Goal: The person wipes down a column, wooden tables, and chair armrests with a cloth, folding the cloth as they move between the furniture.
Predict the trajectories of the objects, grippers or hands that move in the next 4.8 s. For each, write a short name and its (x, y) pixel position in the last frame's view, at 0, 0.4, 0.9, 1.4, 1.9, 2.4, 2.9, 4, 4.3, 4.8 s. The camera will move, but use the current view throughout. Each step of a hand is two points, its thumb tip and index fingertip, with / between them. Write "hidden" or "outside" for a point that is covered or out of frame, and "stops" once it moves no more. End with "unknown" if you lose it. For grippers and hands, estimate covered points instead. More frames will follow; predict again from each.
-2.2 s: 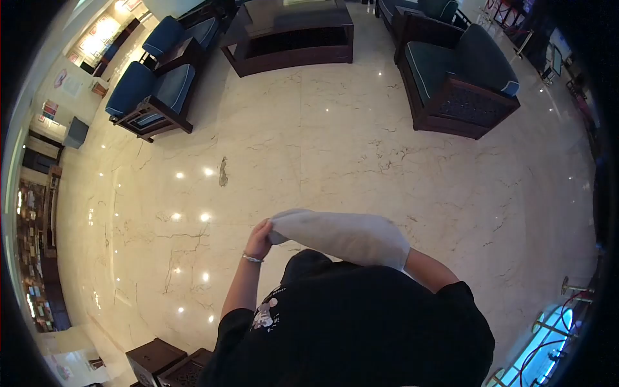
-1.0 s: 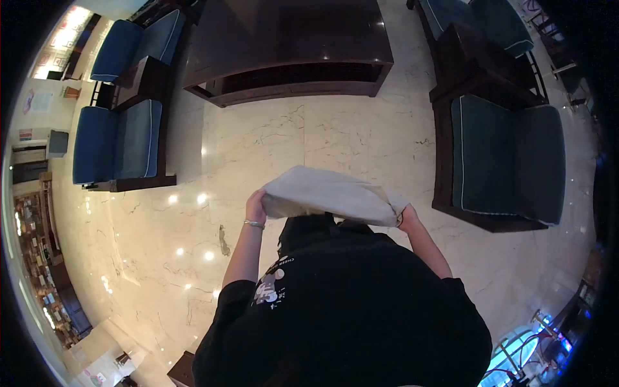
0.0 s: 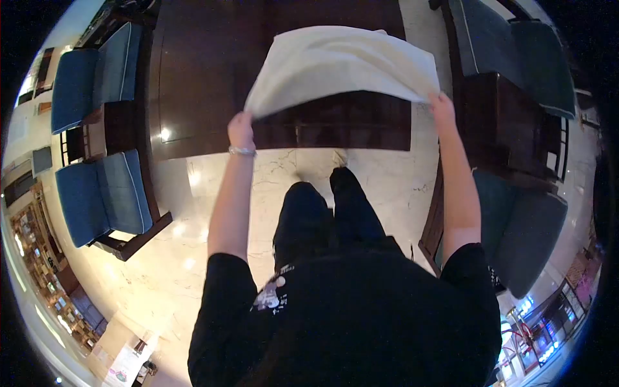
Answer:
light grey cloth: (343, 60) (337, 109) (329, 111) (354, 111) (307, 69) (378, 101) (329, 53) (390, 92) (387, 149) (392, 121)
left hand: (249, 112)/(252, 116) (273, 159)/(263, 154) (263, 99)/(250, 95) stops
right hand: (427, 96)/(426, 95) (396, 134)/(406, 123) (327, 95)/(343, 83) (361, 94)/(368, 83) (274, 76)/(275, 61) (366, 86)/(372, 74) (304, 44)/(306, 34) (401, 57)/(408, 52) (390, 132)/(398, 123) (386, 100)/(391, 90)

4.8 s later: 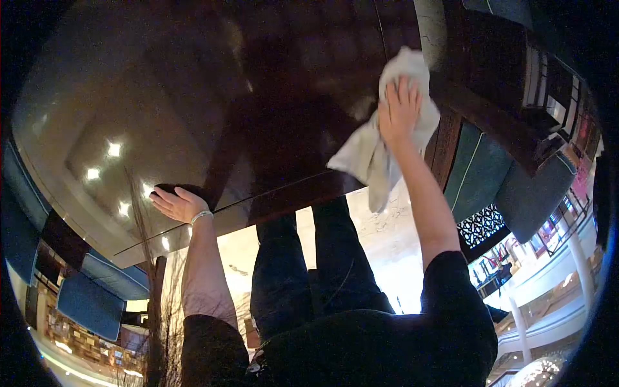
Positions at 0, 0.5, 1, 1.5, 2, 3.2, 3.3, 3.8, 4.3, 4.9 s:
light grey cloth: (389, 126) (377, 70) (390, 169) (336, 155) (359, 149) (368, 209) (369, 214) (415, 216) (587, 190) (388, 107)
left hand: (175, 187)/(154, 187) (178, 185)/(157, 187) (182, 185)/(159, 187) (182, 185)/(160, 187) (182, 185)/(160, 188) (234, 256)/(230, 247) (235, 269)/(231, 262) (237, 281)/(240, 278) (236, 289)/(240, 288) (260, 296)/(264, 296)
right hand: (380, 103)/(387, 81) outside (392, 162)/(409, 147) (288, 186)/(293, 160) (360, 161)/(360, 140) (360, 226)/(362, 208) (367, 225)/(370, 208) (432, 219)/(434, 203) (543, 229)/(562, 212) (359, 149)/(377, 119)

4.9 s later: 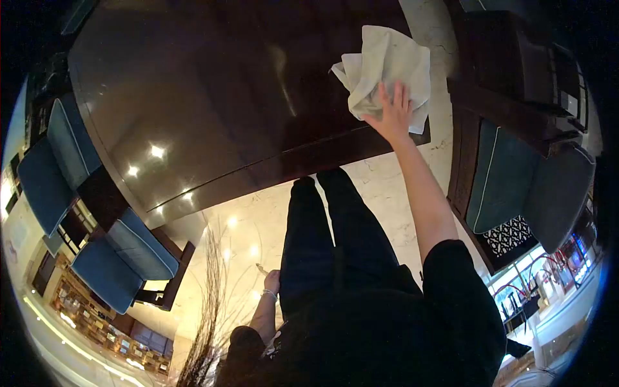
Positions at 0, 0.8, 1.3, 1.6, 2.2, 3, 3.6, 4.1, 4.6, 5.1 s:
light grey cloth: (385, 75) (362, 121) (234, 153) (237, 150) (357, 84) (181, 171) (281, 77) (187, 98) (120, 177) (166, 207)
left hand: (278, 272)/(282, 273) (258, 269)/(262, 269) (235, 280)/(239, 280) (235, 270)/(240, 269) (232, 261)/(241, 261) (169, 231)/(173, 230) (167, 204)/(174, 220) (168, 205)/(178, 218) (167, 251)/(171, 248) (181, 250)/(184, 247)
right hand: (368, 112)/(377, 84) (319, 144)/(343, 123) (230, 188)/(219, 174) (250, 191)/(232, 174) (339, 112)/(347, 90) (194, 200)/(180, 187) (279, 105)/(278, 83) (182, 114)/(180, 97) (127, 187)/(119, 182) (180, 222)/(174, 221)

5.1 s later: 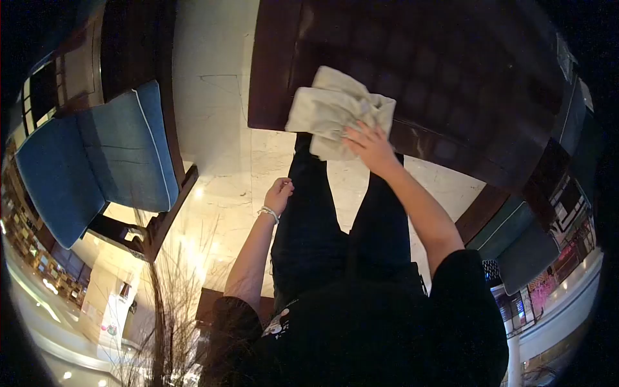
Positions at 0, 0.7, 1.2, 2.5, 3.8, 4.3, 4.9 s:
light grey cloth: (339, 112) (431, 109) (253, 69) (394, 3) (474, 80) (434, 136) (527, 166)
left hand: (289, 184)/(290, 181) (307, 193)/(306, 190) (278, 188)/(279, 187) (295, 182)/(296, 182) (378, 198)/(375, 193) (339, 174)/(339, 172) (447, 195)/(443, 192)
right hand: (359, 148)/(346, 140) (415, 146)/(413, 123) (266, 104)/(249, 97) (397, 25)/(395, 1) (457, 95)/(466, 79) (431, 167)/(435, 153) (514, 175)/(523, 169)

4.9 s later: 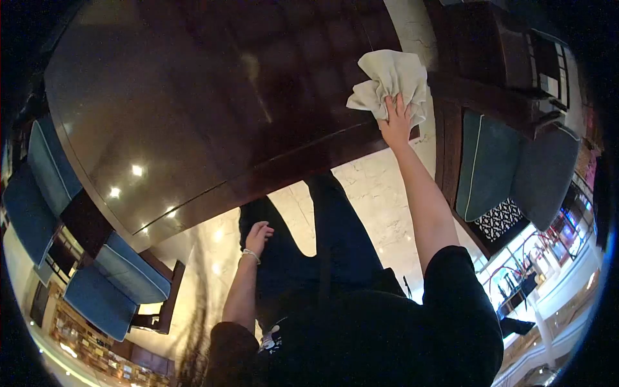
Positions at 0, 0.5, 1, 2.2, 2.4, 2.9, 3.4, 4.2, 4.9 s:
light grey cloth: (391, 85) (331, 17) (263, 132) (219, 121) (274, 179) (367, 236) (349, 262) (252, 291) (141, 280)
left hand: (265, 226)/(268, 223) (240, 250)/(242, 249) (233, 248)/(235, 245) (227, 255)/(228, 251) (206, 259)/(210, 256) (180, 278)/(182, 278) outside outside unknown
right hand: (378, 118)/(384, 97) (294, 31)/(306, 16) (289, 163)/(268, 152) (243, 150)/(222, 145) (291, 212)/(286, 195) (366, 246)/(366, 237) (352, 275)/(354, 265) (261, 298)/(261, 292) (198, 265)/(202, 258)

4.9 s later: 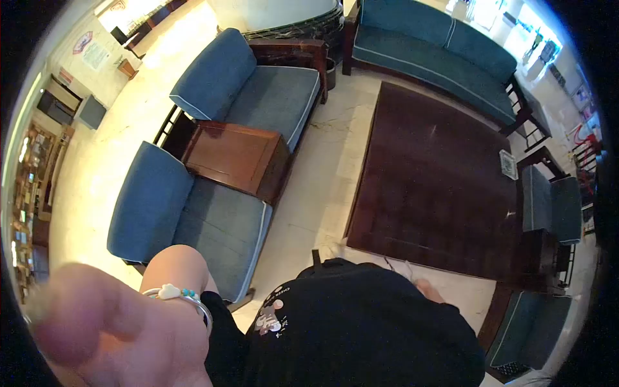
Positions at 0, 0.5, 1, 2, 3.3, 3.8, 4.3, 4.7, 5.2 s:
light grey cloth: (409, 254) (377, 192) (366, 219) (386, 114) (416, 133) (433, 149) (402, 114) (447, 133) (394, 117)
right hand: (411, 287)/(411, 286) (385, 202)/(384, 198) (364, 223)/(364, 229) (384, 114)/(385, 121) (406, 122)/(415, 129) (444, 147)/(447, 156) (391, 100)/(396, 101) (451, 126)/(456, 133) (385, 104)/(387, 106)

